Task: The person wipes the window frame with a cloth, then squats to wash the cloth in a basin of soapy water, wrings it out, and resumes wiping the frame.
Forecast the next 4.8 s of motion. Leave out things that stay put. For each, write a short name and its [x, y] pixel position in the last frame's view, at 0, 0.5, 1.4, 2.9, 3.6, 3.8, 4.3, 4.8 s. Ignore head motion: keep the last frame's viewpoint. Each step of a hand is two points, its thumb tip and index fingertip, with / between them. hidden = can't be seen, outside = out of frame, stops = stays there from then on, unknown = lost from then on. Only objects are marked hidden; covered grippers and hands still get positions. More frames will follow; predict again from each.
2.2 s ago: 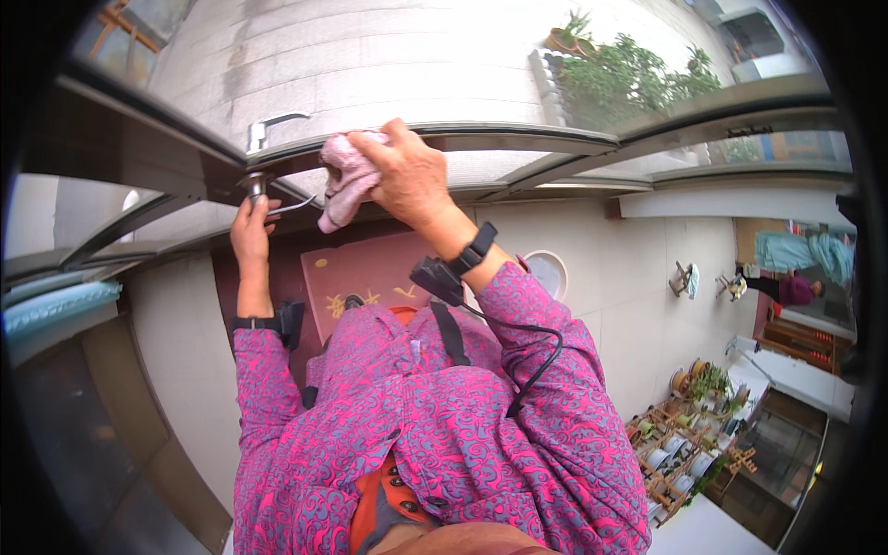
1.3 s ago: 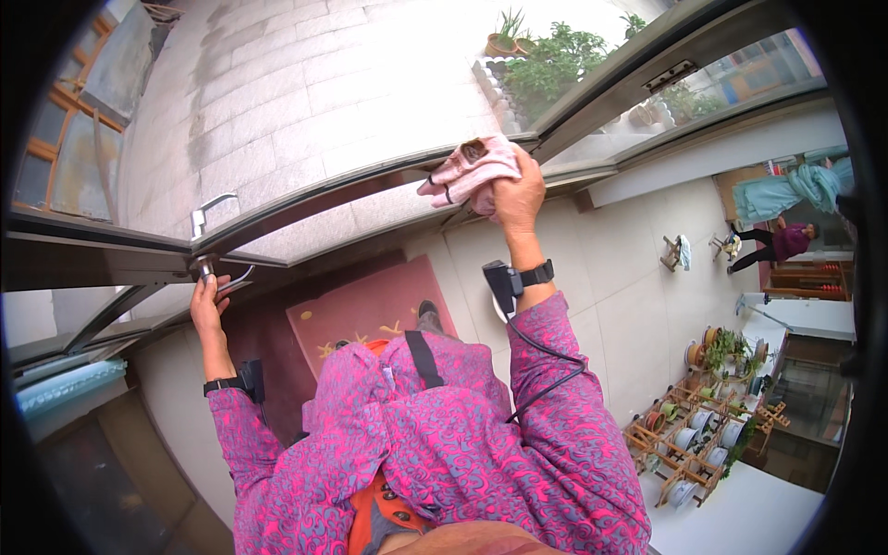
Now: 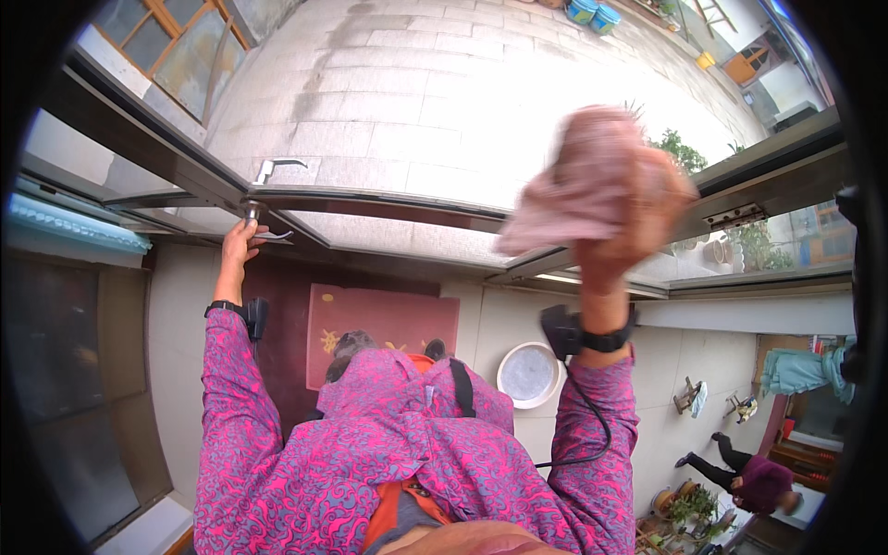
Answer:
pink cleaning cloth: [579, 183] [457, 165] hidden hidden hidden [780, 204] [832, 153] hidden
left hand: [254, 221]/[258, 218] [258, 220]/[262, 216] [260, 225]/[237, 217] [351, 397]/[334, 384] [338, 406]/[322, 396] [343, 413]/[329, 402] [332, 408]/[318, 397] [332, 414]/[320, 402]
right hand: [572, 172]/[630, 136] [473, 162]/[474, 119] unknown

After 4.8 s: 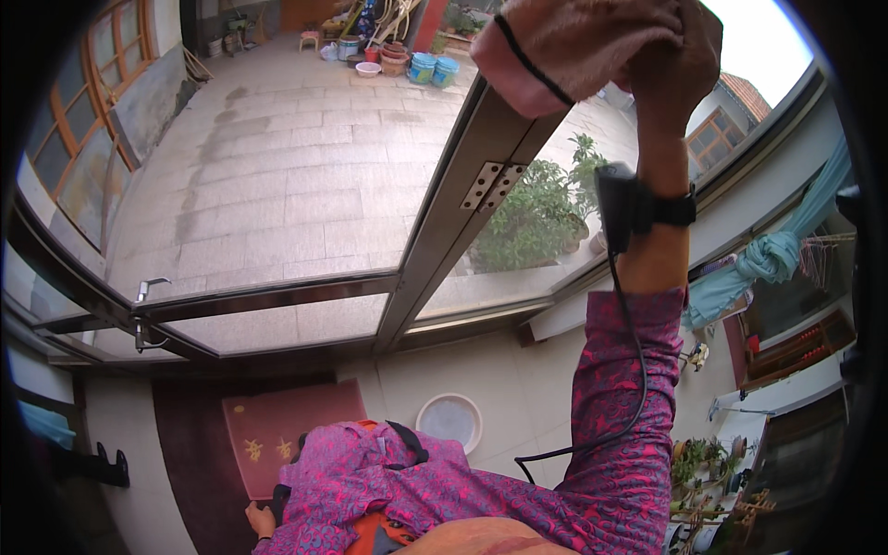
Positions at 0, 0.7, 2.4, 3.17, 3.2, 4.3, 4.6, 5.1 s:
pink cleaning cloth: [572, 46] [562, 37] [446, 137] outside outside [646, 63] [527, 195] [656, 45]
left hand: [268, 509]/[255, 502] [267, 508]/[254, 501] [270, 497]/[266, 496] [279, 497]/[273, 497] [279, 498]/[273, 498] [275, 506]/[272, 505] [268, 504]/[265, 504] [277, 506]/[273, 507]
right hand: [630, 16]/outside [618, 20]/outside [467, 105]/[461, 67] unknown

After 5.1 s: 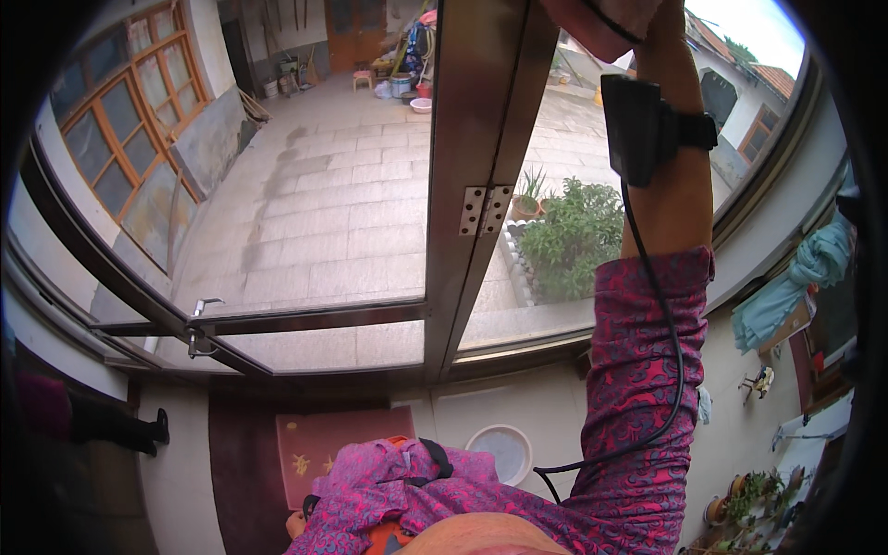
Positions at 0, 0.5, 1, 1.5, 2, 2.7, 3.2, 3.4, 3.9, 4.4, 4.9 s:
pink cleaning cloth: [602, 24] [497, 201] [487, 203] [488, 202] [488, 203] [495, 205] [476, 190] [479, 224] [467, 276] [502, 137] [497, 136]
left hand: [308, 515]/[305, 515] [280, 408]/[279, 393] [446, 69]/[497, 38] [483, 55]/[514, 25] [477, 56]/[512, 25] [494, 178]/[480, 155] [429, 205]/[441, 186] [456, 163]/[460, 146] [492, 195]/[512, 174] [422, 272]/[435, 230] [288, 376]/[278, 348]
right hand: outside [505, 183]/[510, 139] [498, 184]/[510, 139] [498, 183]/[509, 139] [498, 182]/[510, 139] [502, 183]/[511, 140] [499, 198]/[516, 138] [478, 247]/[517, 154] [455, 228]/[477, 185] [523, 106]/[540, 98] [521, 117]/[538, 107]

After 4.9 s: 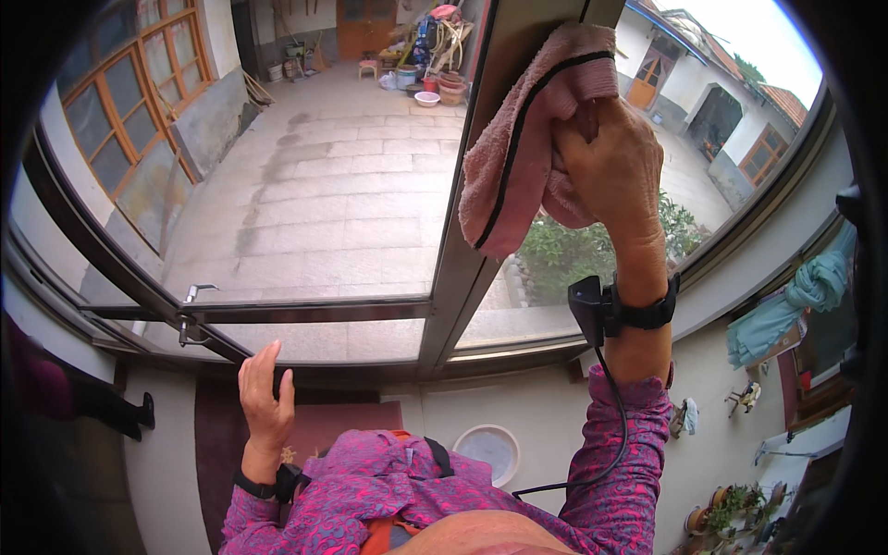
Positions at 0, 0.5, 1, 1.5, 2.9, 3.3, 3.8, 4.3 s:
pink cleaning cloth: [530, 139] [527, 148] [529, 140] [530, 140] [500, 68] [420, 261] [376, 346] [441, 280]
left hand: [285, 373]/[277, 344] [270, 402]/[258, 373] [267, 406]/[254, 377] [266, 401]/[256, 372] [267, 397]/[260, 369] [289, 386]/[287, 360] [384, 378]/[354, 317] [430, 344]/[409, 255]
right hand: [559, 122]/[574, 114] [555, 129]/[575, 118] [557, 126]/[576, 119] [555, 129]/[574, 123] outside [432, 262]/[428, 242] [390, 355]/[399, 319] [438, 301]/[468, 252]

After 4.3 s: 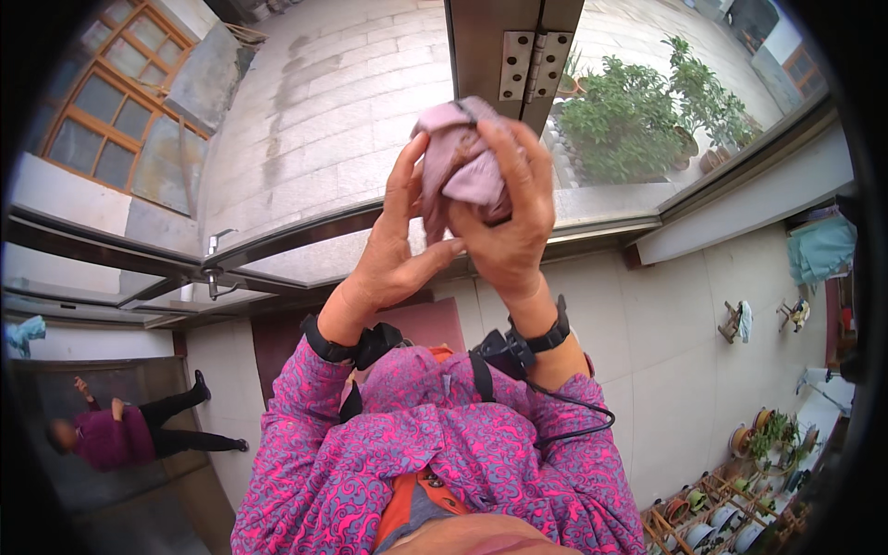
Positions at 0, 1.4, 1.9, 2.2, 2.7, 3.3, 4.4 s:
pink cleaning cloth: [461, 161] [538, 80] [578, 119] [554, 55] [583, 95] [570, 52] [539, 155]
left hand: [461, 244]/[415, 137] [326, 324]/[295, 292] [324, 328]/[296, 296] [332, 327]/[305, 294] [332, 329]/[305, 298] [320, 338]/[292, 308] [331, 331]/[307, 298]
right hand: [462, 188]/[489, 119] [524, 111]/[576, 56] [551, 136]/[592, 90] [552, 50]/[595, 6] [544, 129]/[583, 79] [562, 66]/[601, 8] [529, 181]/[561, 136]

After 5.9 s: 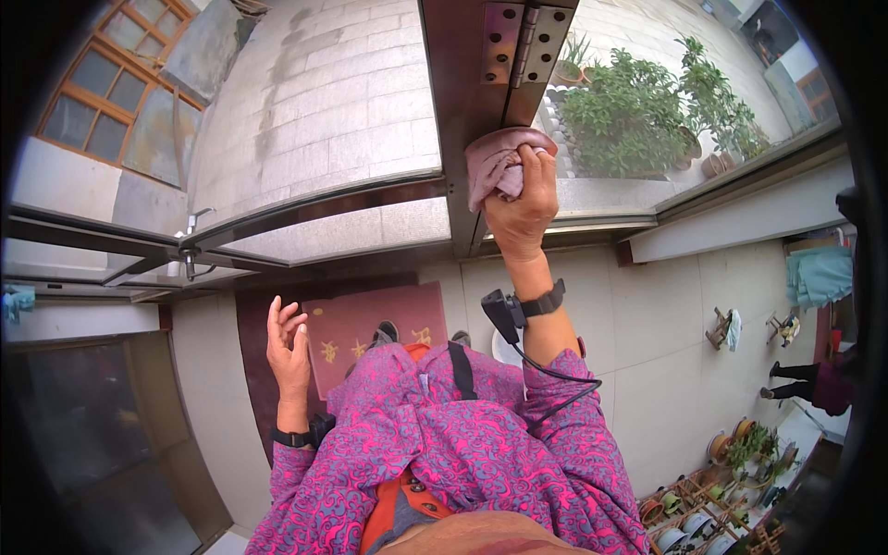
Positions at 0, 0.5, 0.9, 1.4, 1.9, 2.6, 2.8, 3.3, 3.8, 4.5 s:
pink cleaning cloth: [501, 164] [486, 177] [476, 145] [466, 214] [320, 213] [298, 224] [365, 230] [463, 227] [475, 215] [483, 228]
left hand: [301, 328]/[278, 296] [302, 332]/[277, 301] [311, 345]/[288, 317] [298, 357]/[275, 329] [276, 365]/[257, 340] [258, 380]/[240, 358] [270, 394]/[252, 376] [310, 404]/[291, 385] [318, 410]/[297, 391] [320, 405]/[299, 385]
right hand: [503, 170]/[522, 133] [486, 182]/[504, 154] [466, 166]/[492, 124] [465, 223]/[480, 192] [327, 223]/[325, 192] [313, 228]/[299, 208] [382, 240]/[382, 216] [473, 205]/[481, 197] [490, 179]/[498, 172] [492, 196]/[501, 191]

